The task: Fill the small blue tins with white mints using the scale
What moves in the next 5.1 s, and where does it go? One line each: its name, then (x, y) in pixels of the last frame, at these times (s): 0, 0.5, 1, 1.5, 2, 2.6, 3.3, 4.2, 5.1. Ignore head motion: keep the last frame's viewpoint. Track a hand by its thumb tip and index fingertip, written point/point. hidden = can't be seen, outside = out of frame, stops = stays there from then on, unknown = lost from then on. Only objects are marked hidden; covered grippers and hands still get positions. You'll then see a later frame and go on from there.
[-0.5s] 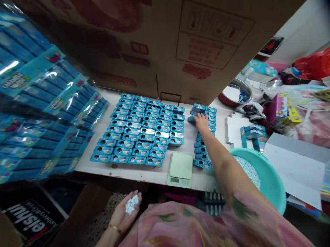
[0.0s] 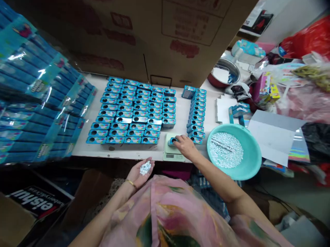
small blue tin: (173, 142) (176, 144) (176, 144) (175, 143) (172, 145) (168, 147) (174, 147) (178, 145) (178, 145)
handful of white mints: (145, 167) (150, 175) (151, 177) (151, 163) hidden hidden (164, 151) (152, 165) (158, 176)
left hand: (147, 161)/(150, 158) (153, 167)/(156, 165) (154, 170)/(157, 168) (153, 156)/(157, 153) (192, 135)/(198, 137) (159, 143)/(165, 141) (165, 144)/(167, 143) (152, 160)/(156, 157) (159, 174)/(165, 164)
right hand: (177, 144)/(174, 143) (155, 179)/(153, 174) (155, 182)/(155, 177) (180, 148)/(181, 138) unknown

